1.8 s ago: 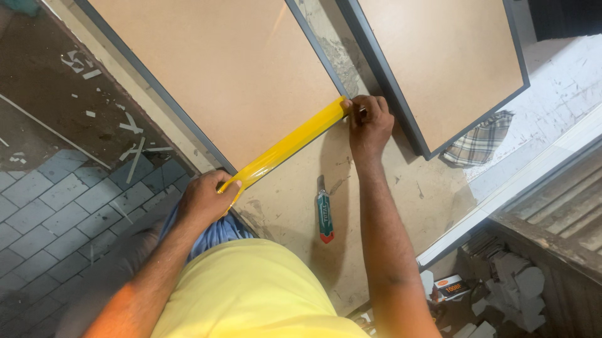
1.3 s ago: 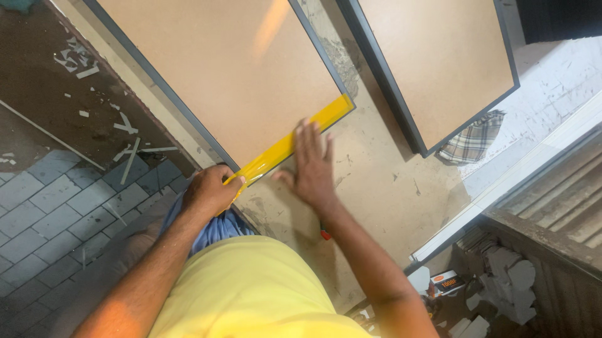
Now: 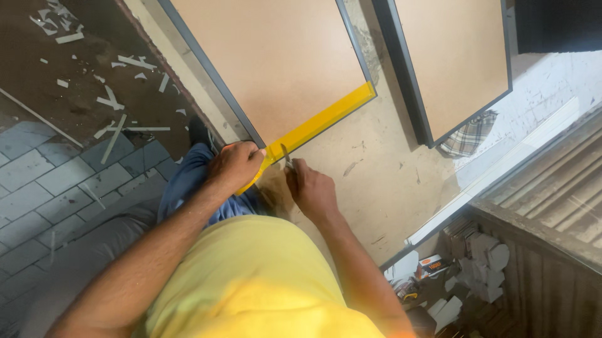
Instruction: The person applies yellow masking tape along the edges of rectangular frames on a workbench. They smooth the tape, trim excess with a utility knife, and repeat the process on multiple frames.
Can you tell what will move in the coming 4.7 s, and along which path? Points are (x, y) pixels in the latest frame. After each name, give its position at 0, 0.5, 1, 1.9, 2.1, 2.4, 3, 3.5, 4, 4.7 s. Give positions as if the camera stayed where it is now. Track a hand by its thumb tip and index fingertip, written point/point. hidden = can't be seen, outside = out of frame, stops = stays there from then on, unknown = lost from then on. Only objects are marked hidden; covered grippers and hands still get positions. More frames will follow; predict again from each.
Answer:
yellow tape roll: (250, 178) (255, 175) (248, 174) (248, 69) (246, 69) (228, 63) outside outside outside outside
teal and red utility knife: (290, 167) (286, 176) (294, 146) (345, 34) stops
left hand: (263, 151)/(254, 160) (266, 149)/(258, 157) (266, 149)/(256, 155) (262, 74)/(259, 69) (261, 79)/(258, 71) (225, 79)/(266, 69) outside outside outside outside
right hand: (289, 173)/(296, 169) (287, 179)/(295, 175) (272, 148)/(293, 151) (283, 84)/(297, 84) (259, 91)/(263, 94) (266, 129)/(265, 132) (297, 156)/(302, 159) (301, 151)/(304, 155) (234, 106)/(275, 109) (236, 109)/(291, 129)

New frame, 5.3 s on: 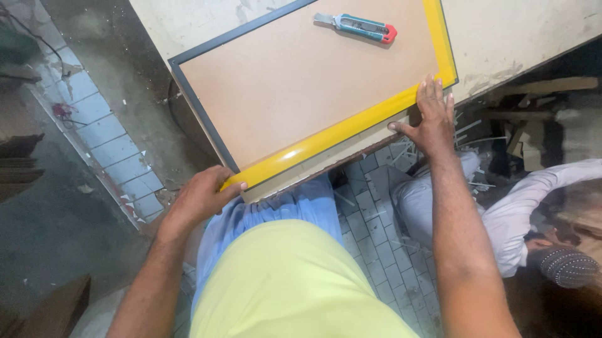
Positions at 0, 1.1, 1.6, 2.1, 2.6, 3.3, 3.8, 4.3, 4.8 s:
yellow tape roll: (226, 186) (226, 183) (226, 173) (231, 182) (236, 188) (241, 182) (246, 178) (251, 175) (262, 138)
teal and red utility knife: (358, 27) (358, 27) (358, 27) (358, 27) (368, 21) (268, 182) (279, 173) (278, 147) (296, 115)
left hand: (247, 186)/(235, 183) (244, 181)/(239, 180) (244, 174)/(236, 177) (249, 182)/(239, 184) (251, 187)/(237, 185) (243, 170)/(244, 168) (248, 169)/(249, 165) (249, 172)/(250, 169) (274, 130)/(269, 122)
right hand: (392, 129)/(424, 81) (387, 126)/(427, 77) (256, 201)/(246, 169) (411, 92)/(429, 58) (366, 43)/(373, 8) (264, 186)/(277, 184) (266, 186)/(288, 179) (261, 164)/(280, 146) (298, 125)/(301, 102)

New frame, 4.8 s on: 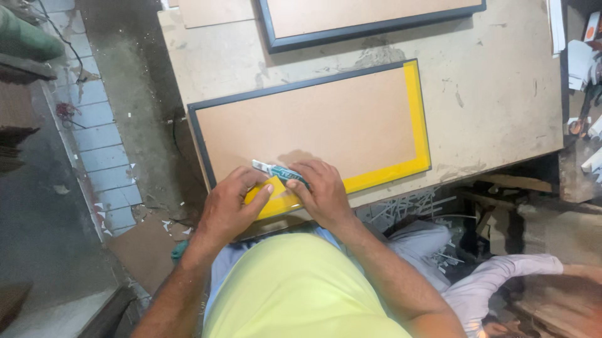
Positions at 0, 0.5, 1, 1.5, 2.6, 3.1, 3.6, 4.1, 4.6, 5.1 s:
yellow tape roll: (258, 193) (292, 158) (212, 129) (212, 121) (230, 115) (172, 133) (182, 129) (185, 131) stops
left hand: (269, 189)/(265, 181) (302, 158)/(299, 143) (223, 127)/(211, 127) (226, 119)/(214, 124) (237, 110)/(229, 113) (195, 136)/(194, 131) (198, 130)/(198, 132) (198, 123)/(198, 130) (201, 123)/(196, 133) (202, 126)/(198, 135)
right hand: (287, 185)/(292, 168) (360, 124)/(361, 126) (399, 74)/(403, 76) (398, 68)/(401, 70) (360, 98)/(396, 73) (372, 90)/(395, 73) (376, 80)/(401, 66) (373, 76)/(402, 62) (231, 140)/(273, 104) (260, 185)/(277, 139)

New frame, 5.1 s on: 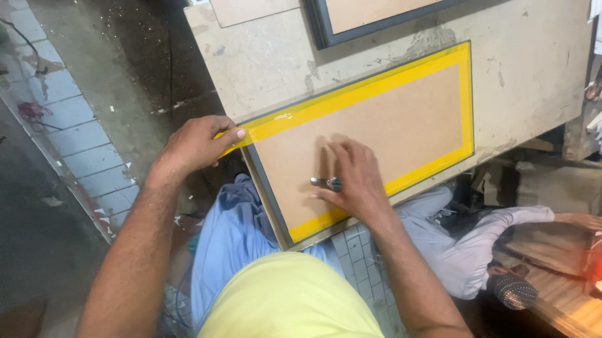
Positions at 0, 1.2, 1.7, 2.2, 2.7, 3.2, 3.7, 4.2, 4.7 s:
yellow tape roll: (222, 141) (233, 139) (259, 172) (273, 255) (297, 250) (278, 267) (277, 261) (278, 252) (274, 247)
teal and red utility knife: (334, 184) (284, 156) (278, 109) (334, 165) (333, 176) (331, 187) (331, 187) (331, 187) (315, 172)
left hand: (243, 133)/(233, 140) (248, 130)/(241, 133) (253, 173)/(247, 171) (275, 241)/(271, 237) (302, 243)/(286, 234) (278, 256)/(275, 250) (270, 253)/(272, 247) (271, 245)/(274, 244) (267, 246)/(270, 241)
right hand: (315, 196)/(332, 145) (277, 170)/(296, 163) (262, 138)/(293, 114) (321, 185)/(332, 154) (292, 194)/(292, 193) (211, 122)/(210, 118) (210, 118)/(202, 100) (239, 163)/(227, 117) (300, 195)/(295, 157)

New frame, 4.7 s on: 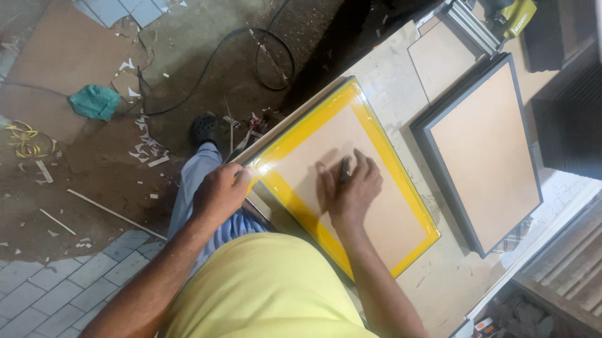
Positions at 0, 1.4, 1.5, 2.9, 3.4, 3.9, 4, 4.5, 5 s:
yellow tape roll: (245, 178) (241, 186) (240, 177) hidden hidden hidden hidden (235, 148) (233, 128)
teal and red utility knife: (345, 173) (286, 198) (301, 211) (415, 289) stops
dark-edged rectangular frame with brown backing: (483, 153) (483, 153) (483, 153) (483, 153) (523, 199) (518, 210) (520, 222) (455, 245) (384, 218)
right hand: (317, 172)/(355, 151) (287, 207)/(294, 197) (297, 217)/(307, 209) (373, 293)/(384, 295) (486, 250)/(478, 252) (456, 264)/(447, 258) (455, 268)/(445, 260) (411, 292)/(403, 275) (392, 280)/(397, 275)

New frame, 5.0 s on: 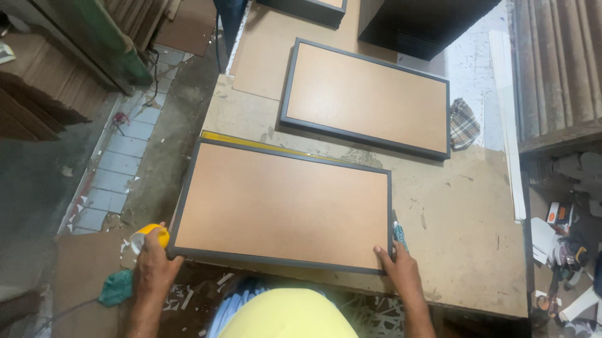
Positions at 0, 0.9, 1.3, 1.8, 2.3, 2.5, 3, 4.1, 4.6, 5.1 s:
yellow tape roll: (150, 238) (160, 234) (163, 234) (194, 287) (389, 270) (419, 269) (416, 267) (359, 304) (353, 292) (355, 291)
dark-edged rectangular frame with brown backing: (282, 207) (284, 199) (292, 202) (305, 211) stops
left hand: (181, 255)/(156, 230) (179, 245)/(163, 220) (181, 247)/(162, 225) (211, 276)/(190, 280) (397, 267)/(389, 257) (427, 270)/(417, 253) (429, 269)/(416, 253) (367, 294)/(355, 289) (360, 277)/(360, 283) (358, 276)/(359, 283)
right hand: (373, 248)/(385, 241) (376, 273)/(384, 262) (381, 267)/(390, 264) (397, 263)/(410, 245) (416, 255)/(412, 235) (428, 273)/(414, 244) (432, 260)/(427, 243) (380, 180)/(381, 179) (368, 175)/(370, 174) (370, 176)/(374, 160)

